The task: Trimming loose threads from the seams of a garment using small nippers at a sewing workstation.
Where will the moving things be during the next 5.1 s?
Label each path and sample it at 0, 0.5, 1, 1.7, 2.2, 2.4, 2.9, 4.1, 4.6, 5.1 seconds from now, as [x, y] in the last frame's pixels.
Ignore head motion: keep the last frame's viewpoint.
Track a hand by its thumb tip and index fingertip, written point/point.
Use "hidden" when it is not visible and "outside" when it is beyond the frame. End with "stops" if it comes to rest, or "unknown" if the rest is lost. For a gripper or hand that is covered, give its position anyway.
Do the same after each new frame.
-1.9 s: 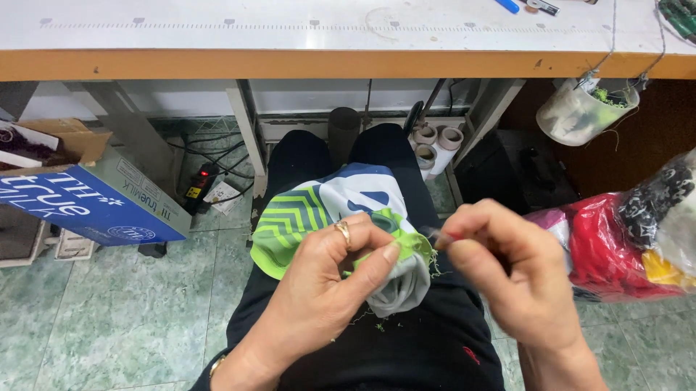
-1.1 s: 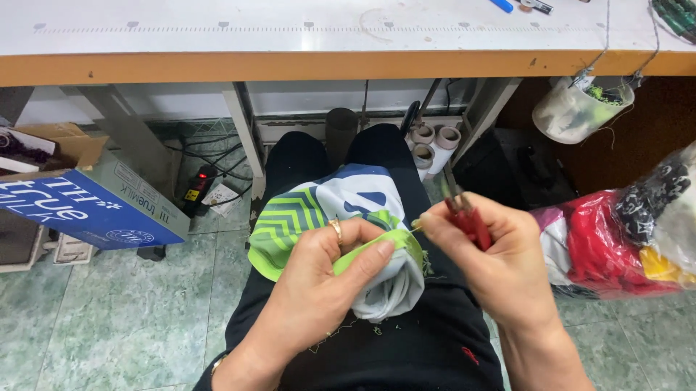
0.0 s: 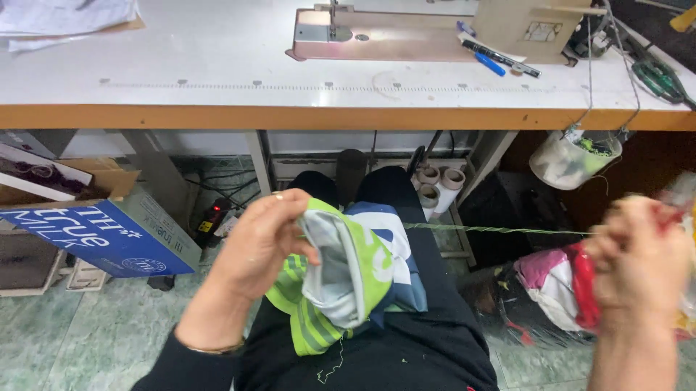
green, white and blue patterned garment: [348, 272] [350, 276] [347, 278] [346, 274] [342, 273] [344, 272] [346, 273] [354, 247] stops
red-handled thread nippers: [672, 204] [406, 250] [432, 259] [534, 176] [439, 292] [491, 222] [429, 234] [432, 275] stops
left hand: [310, 205]/[312, 224] [326, 211]/[334, 235] [354, 225]/[337, 244] [345, 261]/[343, 270] [338, 250]/[330, 263] [343, 250]/[336, 264] [341, 282]/[325, 293] [388, 247]/[396, 266] stops
right hand: [623, 195]/[634, 220] [370, 255]/[367, 259] [390, 282]/[388, 256] [513, 179]/[503, 199] [412, 319]/[421, 325] [455, 238]/[451, 263] [406, 234]/[401, 259] [425, 283]/[419, 252] [424, 278]/[424, 248] [419, 278]/[420, 248]

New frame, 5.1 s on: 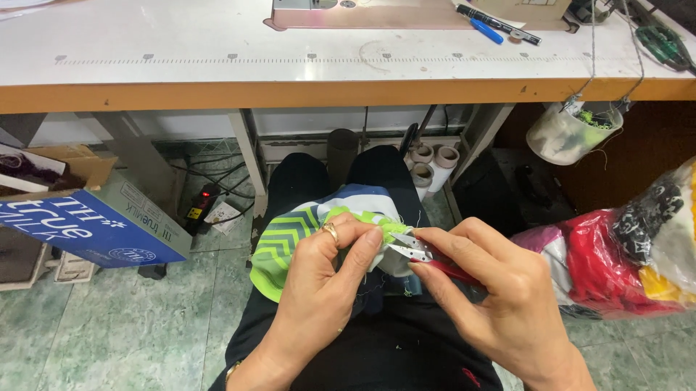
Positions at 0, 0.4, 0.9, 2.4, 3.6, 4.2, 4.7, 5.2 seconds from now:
red-handled thread nippers: [428, 256] [431, 256] [442, 255] [430, 262] [463, 233] [523, 190] [427, 269] [424, 268]
left hand: [378, 231]/[387, 253] [379, 235]/[389, 254] [387, 246]/[398, 251] [373, 242]/[384, 249] [376, 251]/[386, 259] [385, 252]/[386, 267] [375, 241]/[381, 263] [378, 243]/[384, 263]
right hand: [415, 265]/[417, 232] [410, 265]/[414, 240] [423, 260]/[423, 257] [417, 272]/[420, 245] [425, 228]/[436, 245] [486, 186]/[486, 202] [416, 279]/[423, 262] [411, 273]/[420, 256]

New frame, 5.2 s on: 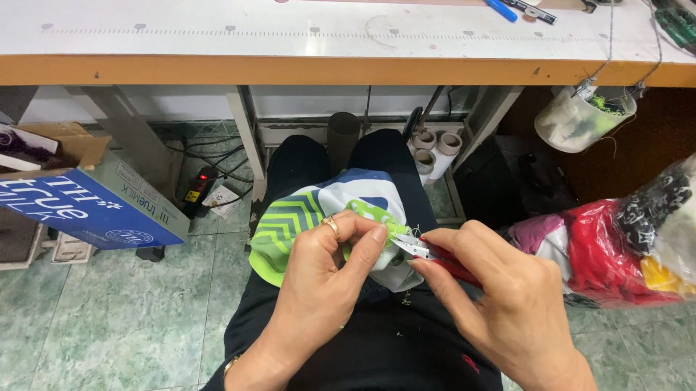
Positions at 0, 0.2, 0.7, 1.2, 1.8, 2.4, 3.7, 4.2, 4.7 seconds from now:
red-handled thread nippers: [431, 255] [432, 252] [436, 245] [448, 236] [496, 216] [493, 228] [442, 250] [456, 233] [498, 201]
left hand: [383, 228]/[389, 250] [382, 229]/[388, 250] [387, 230]/[395, 252] [389, 235]/[398, 247] [388, 240]/[391, 250] [381, 233]/[388, 255] [384, 233]/[394, 247] [387, 239]/[396, 246] [371, 232]/[376, 254]
right hand: [417, 260]/[427, 243] [416, 259]/[428, 241] [418, 252]/[426, 248] [408, 244]/[408, 220] [465, 212]/[466, 223] [460, 227]/[463, 226] [420, 257]/[421, 243] [429, 240]/[430, 220] [466, 200]/[471, 221]

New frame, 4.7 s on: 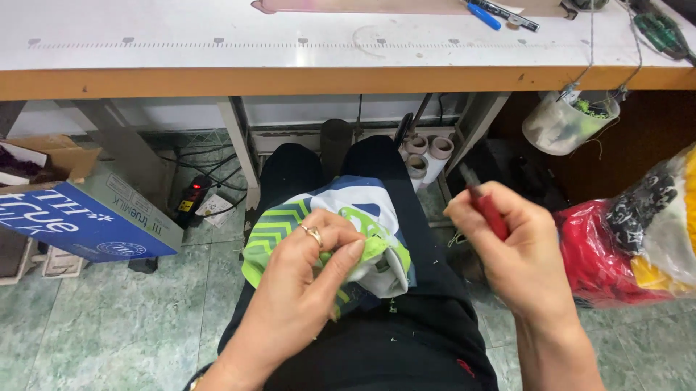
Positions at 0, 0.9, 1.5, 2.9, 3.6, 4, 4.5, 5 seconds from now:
green, white and blue patterned garment: [331, 230] [329, 229] [329, 229] [330, 230] [337, 250] [335, 249] [338, 243] [333, 239]
red-handled thread nippers: [485, 206] [439, 218] [433, 260] [479, 200] [627, 158] [426, 238] [464, 216] [419, 254]
left hand: [360, 240]/[366, 261] [372, 250]/[388, 250] [369, 243]/[386, 243] [352, 246]/[362, 252] [314, 234]/[326, 254] [326, 236]/[336, 248] [345, 255]/[337, 239] [340, 241]/[332, 259]
right hand: [454, 205]/[459, 226] [410, 217]/[417, 236] [417, 267]/[425, 245] [447, 201]/[454, 223] [577, 157]/[599, 189] [386, 247]/[380, 252] [422, 233]/[422, 237] [374, 250]/[378, 255]

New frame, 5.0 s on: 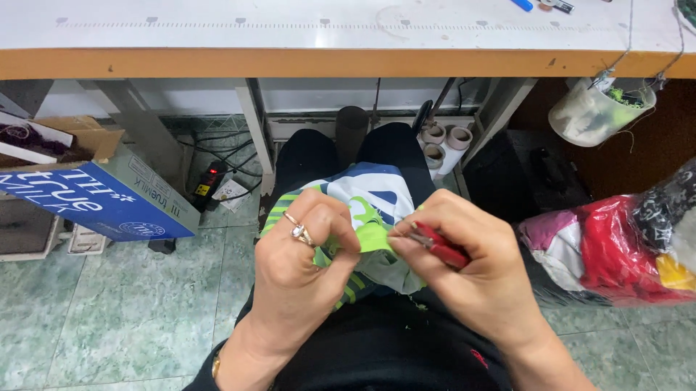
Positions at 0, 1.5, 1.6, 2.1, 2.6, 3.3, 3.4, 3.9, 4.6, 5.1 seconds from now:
red-handled thread nippers: [437, 244] [472, 233] [430, 256] [499, 206] [448, 258] [437, 251] [436, 251] [441, 256] [438, 254] [453, 222]
left hand: [356, 228]/[348, 246] [330, 224]/[322, 233] [333, 229]/[325, 231] [402, 267]/[386, 282] [390, 236]/[402, 244] [391, 244]/[402, 249] [390, 242]/[400, 251] [391, 243]/[397, 252] [394, 245]/[402, 254] [394, 241]/[399, 258]
right hand: [391, 239]/[395, 244] [432, 248]/[431, 222] [390, 287]/[390, 255] [455, 231]/[464, 235] [434, 265]/[429, 237] [426, 264]/[429, 240] [425, 263]/[428, 239] [429, 267]/[432, 243] [428, 260]/[429, 240] [465, 226]/[452, 225]

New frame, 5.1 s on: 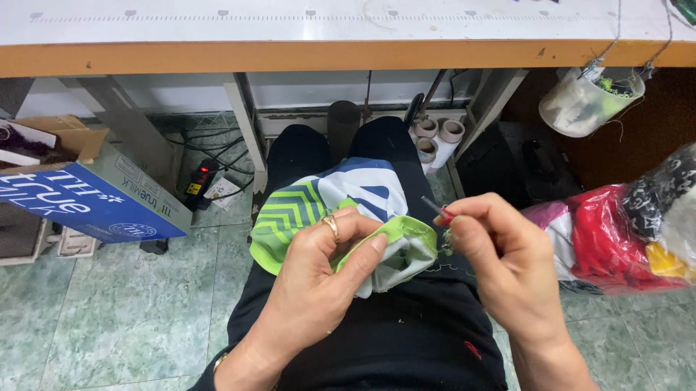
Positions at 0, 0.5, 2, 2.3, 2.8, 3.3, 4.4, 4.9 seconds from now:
green, white and blue patterned garment: [341, 217] [342, 218] [337, 206] [336, 202] [331, 199] stops
red-handled thread nippers: [446, 215] [447, 219] [462, 164] [432, 220] [423, 222] [420, 221] [504, 157] [433, 239]
left hand: [385, 236]/[391, 252] [384, 239]/[385, 257] [352, 195]/[364, 209] [364, 204]/[376, 208] [365, 202]/[380, 211] [366, 204]/[383, 216] [358, 212]/[368, 230] [369, 213]/[379, 221]
right hand: [457, 219]/[444, 218] [419, 223]/[417, 231] [435, 163]/[418, 162] [413, 230]/[411, 203] [401, 228]/[411, 208] [398, 227]/[408, 207] [466, 150]/[463, 165] [408, 252]/[415, 216]

